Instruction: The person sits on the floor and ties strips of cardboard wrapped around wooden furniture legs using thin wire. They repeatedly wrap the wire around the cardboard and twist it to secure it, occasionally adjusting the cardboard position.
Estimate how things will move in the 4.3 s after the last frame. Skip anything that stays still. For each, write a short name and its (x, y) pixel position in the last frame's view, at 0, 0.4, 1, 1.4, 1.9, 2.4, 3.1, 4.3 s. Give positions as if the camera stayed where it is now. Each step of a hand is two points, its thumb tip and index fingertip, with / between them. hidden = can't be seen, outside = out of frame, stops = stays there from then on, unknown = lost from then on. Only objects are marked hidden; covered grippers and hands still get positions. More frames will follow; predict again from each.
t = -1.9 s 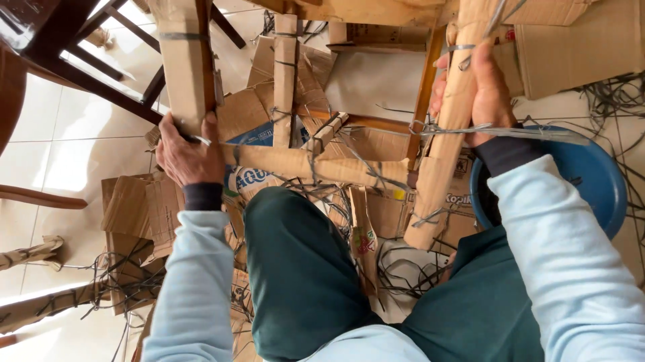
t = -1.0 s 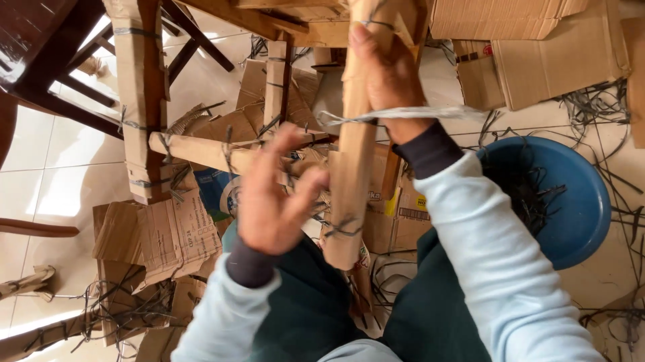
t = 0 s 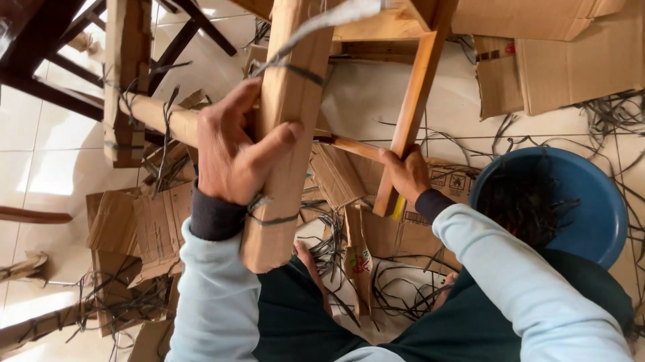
wooden chair with cardboard-wrapped legs: (292, 80) (319, 86) (350, 88) (351, 91) (357, 96) (360, 99) (368, 112) (428, 123)
left hand: (295, 129)/(285, 110) (281, 111)/(281, 60) (248, 86)/(261, 104) (229, 90)/(237, 102) (231, 116)/(228, 107) (224, 105)/(241, 103) (240, 108)/(227, 95) (434, 132)/(418, 154)
right hand: (382, 151)/(397, 153) (422, 149)/(428, 159) (454, 144)/(471, 165) (472, 142)/(507, 163) (467, 138)/(507, 157) (440, 135)/(484, 149) (450, 136)/(473, 153) (485, 293)/(484, 260)

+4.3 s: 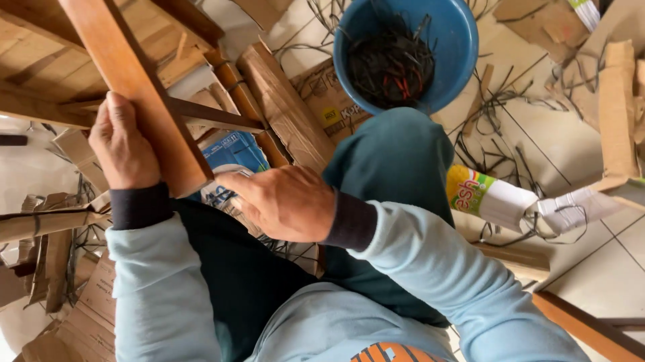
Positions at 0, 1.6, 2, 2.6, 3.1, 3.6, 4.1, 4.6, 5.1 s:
wooden chair with cardboard-wrapped legs: (131, 85) (77, 100) stops
cardboard strip with yellow printed side: (491, 198) outside (100, 84) (120, 85) (143, 79) (143, 84) (141, 91) (122, 91) (123, 92)
left hand: (111, 95)/(133, 122) (39, 89)/(74, 38) (37, 60)/(39, 47) (73, 69)/(46, 53) (124, 59)/(148, 66) (120, 50)/(155, 56) (95, 49)/(126, 41) (86, 42)/(117, 36) (98, 57)/(128, 51)
right hand: (243, 198)/(220, 173) outside (88, 75)/(103, 17) (121, 93)/(132, 51) (140, 80)/(138, 59) (131, 84)/(184, 102) (134, 82)/(175, 93) (150, 213)/(120, 110) (144, 165)/(124, 87)

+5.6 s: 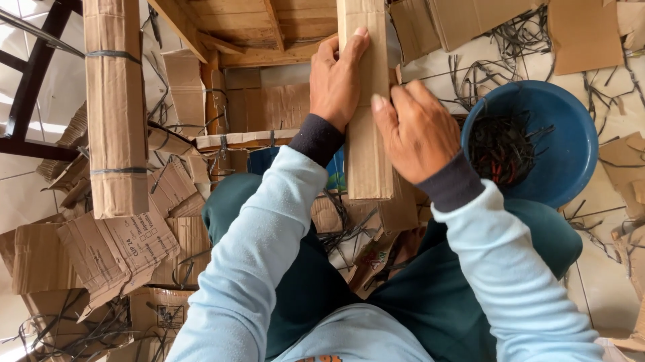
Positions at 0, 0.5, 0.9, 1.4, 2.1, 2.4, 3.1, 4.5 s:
cardboard strip with yellow printed side: (366, 93) (369, 83) (370, 81) (371, 83) (367, 81) (368, 81) (364, 86) (372, 71)
left hand: (360, 32)/(361, 58) outside/(352, 39) outside/(355, 13) outside outside (367, 51)/(338, 70) (355, 137)/(359, 166) (381, 80)/(382, 79)
right hand: (379, 100)/(398, 119) (373, 9)/(390, 49) outside/(391, 13) unknown

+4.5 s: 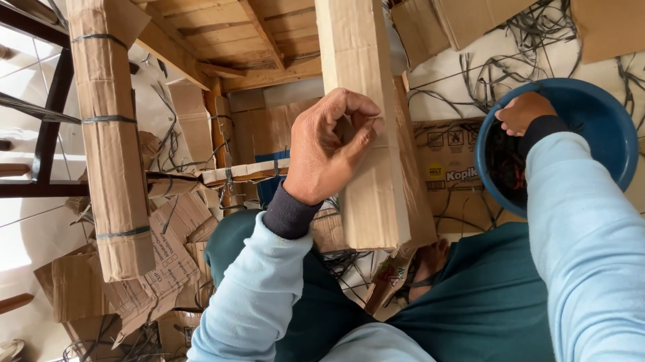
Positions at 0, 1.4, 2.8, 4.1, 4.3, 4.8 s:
thin grey-black tie wire: hidden hidden (343, 194) (405, 198) (396, 202) (409, 183)
left hand: (372, 124)/(372, 125) (370, 174)/(370, 168) (338, 209)/(341, 216) (395, 201)/(394, 205) (392, 203)/(389, 205) (401, 193)/(400, 194)
right hand: (496, 113)/(505, 121) (377, 164)/(368, 162) (412, 181)/(431, 208) (390, 218)/(397, 213) (398, 204)/(400, 204) (416, 176)/(419, 180)

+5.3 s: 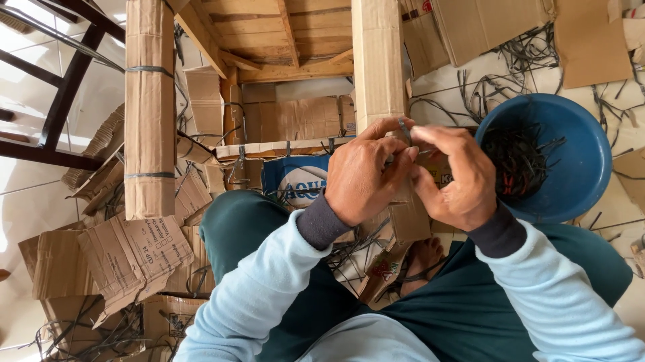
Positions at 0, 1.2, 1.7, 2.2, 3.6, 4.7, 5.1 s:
thin grey-black tie wire: (406, 135) (407, 161) (408, 159) (406, 160) (408, 165) (428, 158) (421, 153)
left hand: (410, 149)/(404, 161) (397, 173)/(407, 162) (393, 161)/(407, 156) (385, 143)/(393, 150) (401, 145)/(411, 138) (410, 152)/(421, 155) (406, 149)/(408, 154)
right hand: (410, 157)/(419, 128) (415, 147)/(412, 167) (421, 146)/(423, 162) (434, 158)/(430, 183) (431, 152)/(417, 172) (462, 147)/(447, 171) (467, 133)/(453, 160)

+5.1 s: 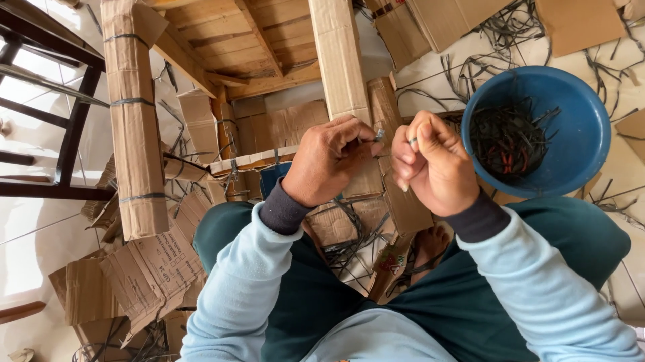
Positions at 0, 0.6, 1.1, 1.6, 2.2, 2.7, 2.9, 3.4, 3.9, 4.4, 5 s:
thin grey-black tie wire: (386, 146) (386, 153) (381, 153) (382, 152) (404, 156) (400, 148) (401, 146) (391, 135) (392, 143) (388, 152) (384, 146)
left hand: (372, 143)/(374, 148) (381, 152)/(383, 156) (374, 144)/(378, 153) (378, 143)/(378, 155) (384, 149)/(389, 143) (386, 154)/(392, 154) (393, 149)/(392, 156) (384, 145)/(381, 155) (384, 147)/(384, 148) (379, 141)/(382, 138) (374, 162)/(380, 102)
right hand: (424, 121)/(418, 148) (403, 144)/(397, 165) (412, 148)/(406, 175) (392, 149)/(393, 173) (440, 142)/(431, 162) (418, 118)/(412, 138) (422, 119)/(412, 132) (394, 145)/(393, 149) (397, 152)/(401, 153) (391, 156)/(396, 144) (390, 155)/(386, 145)

